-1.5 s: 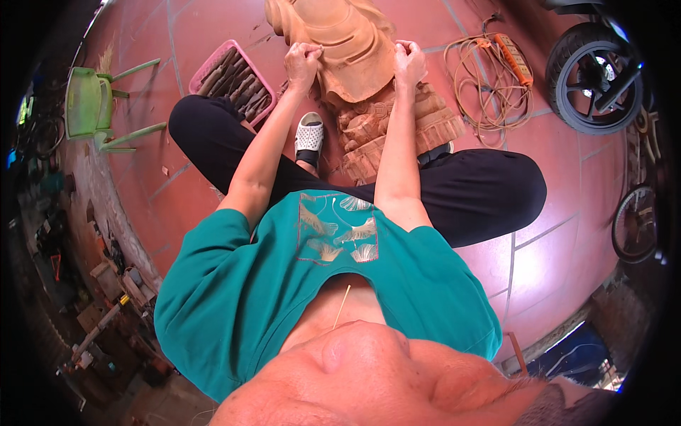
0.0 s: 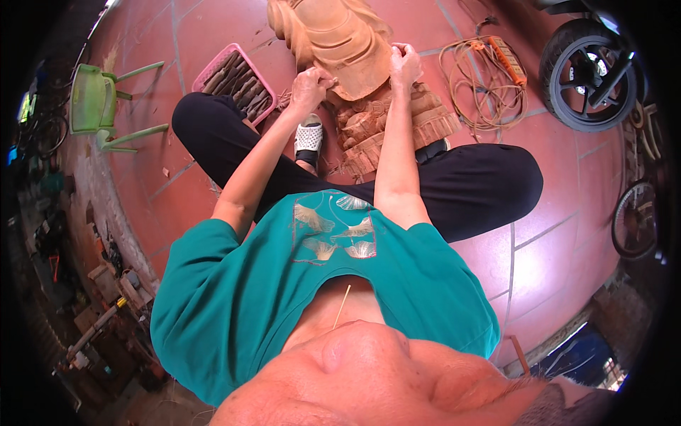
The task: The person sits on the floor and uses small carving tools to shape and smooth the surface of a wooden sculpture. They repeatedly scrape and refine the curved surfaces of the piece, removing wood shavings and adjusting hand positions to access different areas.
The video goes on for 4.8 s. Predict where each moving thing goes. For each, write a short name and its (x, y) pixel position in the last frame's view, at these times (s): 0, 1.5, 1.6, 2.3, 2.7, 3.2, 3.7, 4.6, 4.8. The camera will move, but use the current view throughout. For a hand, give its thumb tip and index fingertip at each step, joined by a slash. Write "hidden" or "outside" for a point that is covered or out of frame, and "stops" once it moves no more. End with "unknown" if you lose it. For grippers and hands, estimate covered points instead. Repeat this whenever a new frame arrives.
long brown scraping tool: (328, 83) hidden hidden hidden hidden hidden hidden (242, 63) (303, 69)
small brown sandpaper piece: (402, 51) hidden hidden hidden hidden (435, 30) (407, 19) (357, 6) (369, 28)
left hand: (328, 78)/(326, 76) (357, 31)/(352, 25) (355, 30)/(350, 24) (199, 103)/(198, 101) (267, 168)/(267, 167) (306, 183)/(305, 183) (317, 184)/(316, 185) (243, 67)/(243, 67) (303, 69)/(302, 68)
right hand: (395, 47)/(395, 45) (428, 64)/(429, 59) (424, 65)/(425, 60) (400, 46)/(401, 43) (429, 48)/(428, 44) (440, 28)/(437, 25) (426, 16)/(422, 13) (347, 11)/(347, 8) (361, 31)/(363, 26)

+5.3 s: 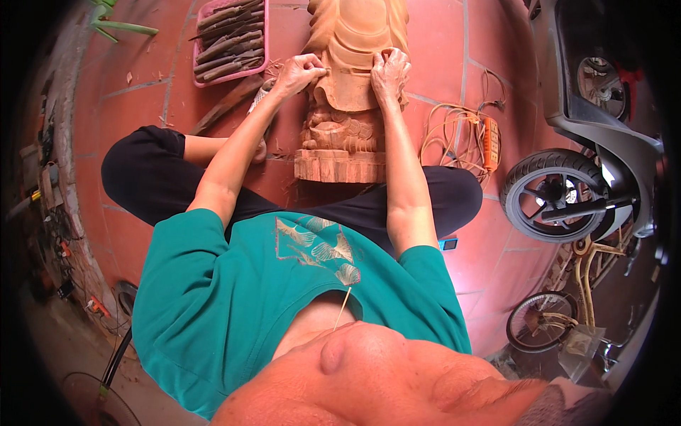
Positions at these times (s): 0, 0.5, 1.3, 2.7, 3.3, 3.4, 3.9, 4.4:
long brown scraping tool: (312, 68) (301, 57) (302, 69) (299, 60) (296, 47) (297, 39) (298, 47) (308, 69)
left hand: (326, 71)/(320, 71) (325, 52)/(319, 51) (331, 72)/(327, 70) (327, 62)/(324, 62) (322, 53)/(319, 53) (322, 44)/(318, 45) (320, 56)/(322, 56) (315, 72)/(311, 68)

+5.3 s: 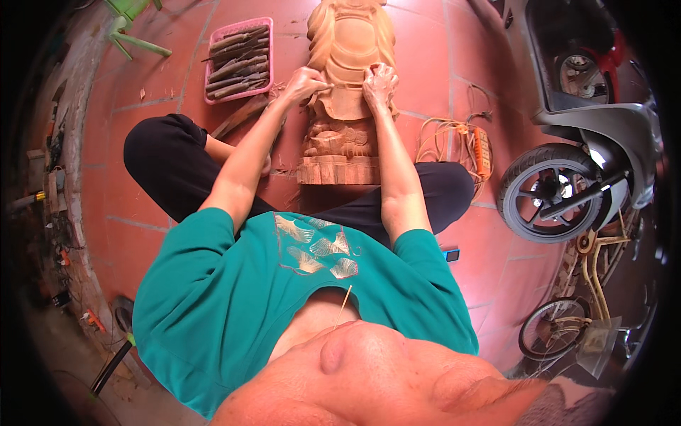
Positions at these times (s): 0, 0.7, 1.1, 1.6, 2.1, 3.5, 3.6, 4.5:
long brown scraping tool: (322, 85) (318, 94) (362, 59) (346, 82) (347, 88) (362, 71) (363, 75) hidden
left hand: (326, 83)/(322, 85) (310, 66)/(315, 70) (312, 81)/(311, 84) (321, 93)/(321, 97) stops
right hand: (367, 69)/(375, 66) (324, 66)/(322, 68) (351, 56)/(353, 59) (341, 84)/(344, 82) (341, 87)/(349, 87) (332, 67)/(337, 64) (337, 72)/(341, 69) (335, 79)/(341, 79)

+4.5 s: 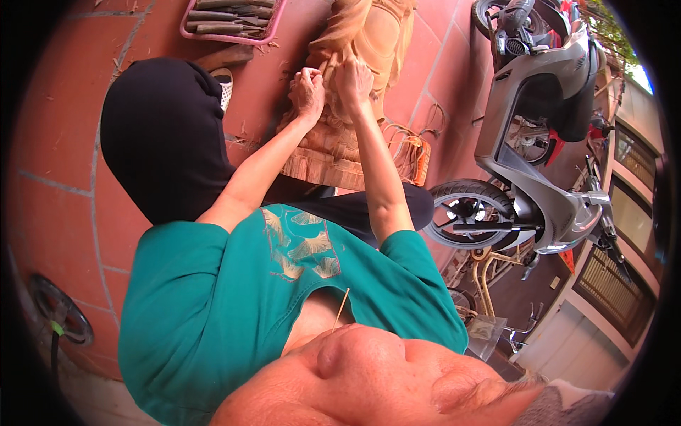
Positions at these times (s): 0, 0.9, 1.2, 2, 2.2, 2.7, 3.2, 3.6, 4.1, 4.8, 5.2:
right hand: (341, 65)/(345, 66) (343, 73)/(346, 75) (344, 78)/(347, 81) (344, 63)/(345, 67) (346, 60)/(349, 63) (346, 55)/(346, 58) (345, 70)/(346, 74) (338, 77)/(343, 79) (340, 54)/(343, 55) (344, 69)/(346, 70) (341, 57)/(342, 57)

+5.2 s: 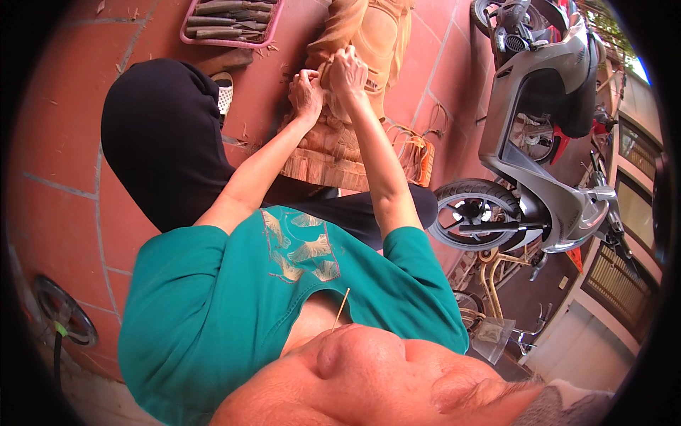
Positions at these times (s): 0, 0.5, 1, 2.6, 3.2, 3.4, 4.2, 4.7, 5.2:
long brown scraping tool: (362, 80) (345, 78) (328, 76) hidden (332, 67) (356, 48) stops
right hand: (339, 59)/(341, 59) (340, 71)/(344, 74) (327, 79)/(333, 79) (341, 74)/(341, 73) (334, 69)/(339, 71) (354, 46)/(358, 49) (348, 46)/(350, 47) (353, 39)/(355, 42) (352, 41)/(353, 42)

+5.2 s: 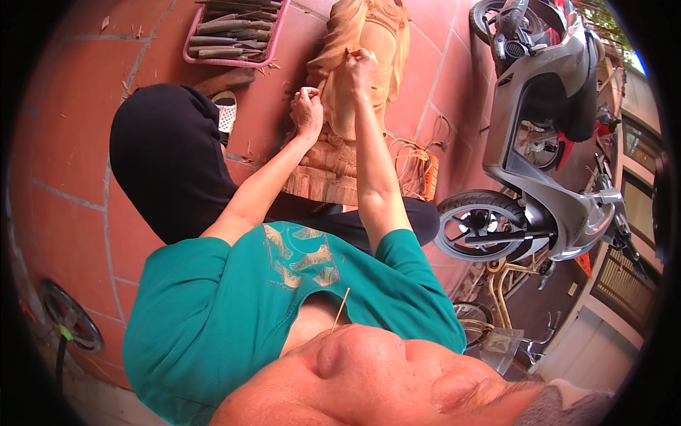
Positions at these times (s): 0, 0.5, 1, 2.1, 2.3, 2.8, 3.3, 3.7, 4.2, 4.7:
long brown scraping tool: (351, 55) (343, 53) (338, 58) (321, 71) (308, 81) (310, 45) (311, 55) (309, 53) (279, 60) (314, 54)
small brown sandpaper piece: hidden hidden hidden hidden (350, 83) (377, 91) stops
left hand: (314, 95)/(312, 91) (313, 93)/(311, 90) (313, 94)/(312, 91) (322, 76)/(319, 78) (305, 68)/(305, 70) (317, 45)/(312, 44) (317, 57)/(309, 53) (316, 54)/(308, 51) (295, 58)/(282, 55) (323, 57)/(312, 53)
right hand: (347, 53)/(349, 55) (342, 53)/(340, 55) (340, 57)/(336, 58) (329, 81)/(331, 72) (346, 81)/(346, 73) (373, 88)/(374, 85) stops

